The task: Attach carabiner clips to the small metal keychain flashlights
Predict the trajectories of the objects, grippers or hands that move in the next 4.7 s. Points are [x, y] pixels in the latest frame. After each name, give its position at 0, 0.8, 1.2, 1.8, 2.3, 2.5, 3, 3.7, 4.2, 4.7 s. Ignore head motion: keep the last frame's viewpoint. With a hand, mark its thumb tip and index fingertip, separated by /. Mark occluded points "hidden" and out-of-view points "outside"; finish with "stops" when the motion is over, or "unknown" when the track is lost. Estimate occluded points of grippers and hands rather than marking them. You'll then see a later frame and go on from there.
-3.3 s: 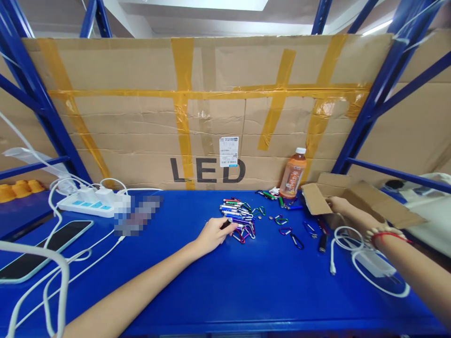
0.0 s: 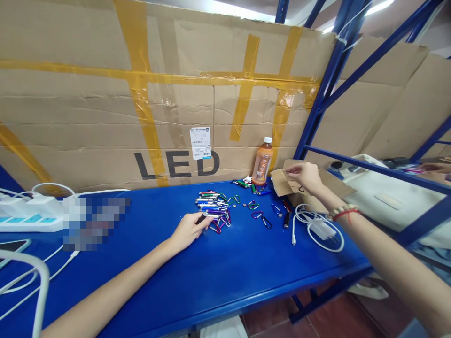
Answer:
small silver button battery: [245, 205] hidden hidden hidden hidden hidden hidden [234, 207] [232, 202] [212, 207]
small silver button battery: hidden [242, 218] [239, 217] [228, 214] [201, 212] [203, 217] hidden hidden hidden hidden
left hand: [213, 216]/[206, 228] [214, 220]/[204, 230] [214, 220]/[205, 230] [214, 223]/[202, 232] [208, 214]/[202, 226] [210, 219]/[206, 228] [213, 220]/[203, 232] [214, 222]/[207, 232] [212, 219]/[215, 220] [211, 218]/[214, 214]
right hand: [289, 175]/[287, 173] [249, 213]/[240, 209] [243, 219]/[239, 218] [228, 215]/[229, 215] [203, 213]/[202, 213] [205, 218]/[206, 219] [209, 225]/[204, 221] [236, 208]/[235, 206] [233, 202]/[233, 205] [212, 209]/[210, 209]

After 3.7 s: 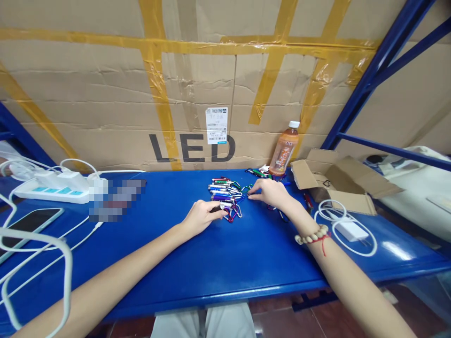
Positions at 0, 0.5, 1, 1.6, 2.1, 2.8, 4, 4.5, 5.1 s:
small silver button battery: [249, 195] [247, 190] [227, 194] [222, 200] hidden hidden hidden hidden hidden
left hand: [227, 209]/[219, 218] [225, 206]/[228, 207] [224, 205]/[227, 201] [224, 205]/[223, 203] [225, 204]/[225, 203] [222, 200]/[226, 202] [225, 202]/[226, 205] stops
right hand: [250, 197]/[249, 195] [248, 191]/[247, 193] [227, 196]/[224, 196] [225, 201]/[224, 203] [250, 182]/[249, 180] [246, 190]/[245, 185] [279, 172]/[279, 169] [300, 173]/[296, 168] [298, 209]/[297, 206]

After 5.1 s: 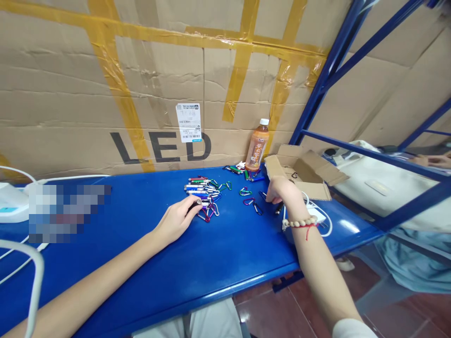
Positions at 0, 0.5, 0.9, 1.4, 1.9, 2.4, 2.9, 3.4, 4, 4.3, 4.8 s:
left hand: [200, 203]/[202, 205] [198, 203]/[201, 198] [197, 204]/[204, 199] [197, 207]/[205, 201] [194, 202]/[202, 198] [197, 208]/[201, 209] [197, 206]/[196, 212] [198, 205]/[201, 200] [195, 203]/[203, 199] [198, 209]/[201, 210] [198, 206]/[201, 201]
right hand: [270, 202]/[269, 199] [221, 181]/[219, 177] [204, 201]/[202, 191] [200, 205]/[205, 196] [200, 204]/[200, 201] [200, 210]/[206, 211] [196, 205]/[205, 210] [198, 203]/[203, 204] [200, 206]/[198, 202] [200, 208]/[204, 211] [195, 202]/[202, 207]

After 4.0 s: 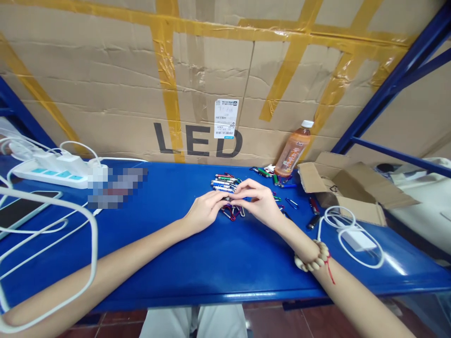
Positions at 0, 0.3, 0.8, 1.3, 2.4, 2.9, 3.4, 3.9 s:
small black keychain flashlight: [225, 200] [224, 204] [223, 200] [223, 195] [227, 207] [226, 200] [222, 194] [218, 191]
left hand: [224, 199]/[232, 197] [227, 205]/[229, 207] [227, 202]/[231, 198] [222, 196]/[230, 191] [226, 208]/[234, 205] [226, 202]/[235, 197] [224, 197]/[231, 187] [227, 198]/[224, 191]
right hand: [231, 203]/[230, 199] [231, 205]/[233, 209] [227, 198]/[231, 204] [230, 197]/[229, 192] [228, 207]/[238, 212] [228, 200]/[235, 204] [246, 186]/[247, 185] [288, 219]/[288, 216]

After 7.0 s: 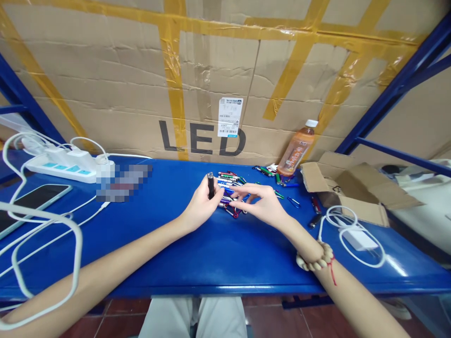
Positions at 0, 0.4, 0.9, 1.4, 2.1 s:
small black keychain flashlight: [211, 186] [214, 191] [217, 195] [225, 196] [223, 196]
black carabiner clip with flashlight end cap: [235, 198] [232, 200] [230, 200] [237, 186] [235, 194]
left hand: [226, 189]/[216, 188] [226, 191]/[219, 192] [227, 194]/[223, 197] [229, 196]/[232, 199] [229, 200]/[228, 201]
right hand: [231, 204]/[227, 189] [229, 204]/[225, 189] [230, 204]/[226, 202] [242, 188]/[233, 178] [236, 199]/[230, 196]

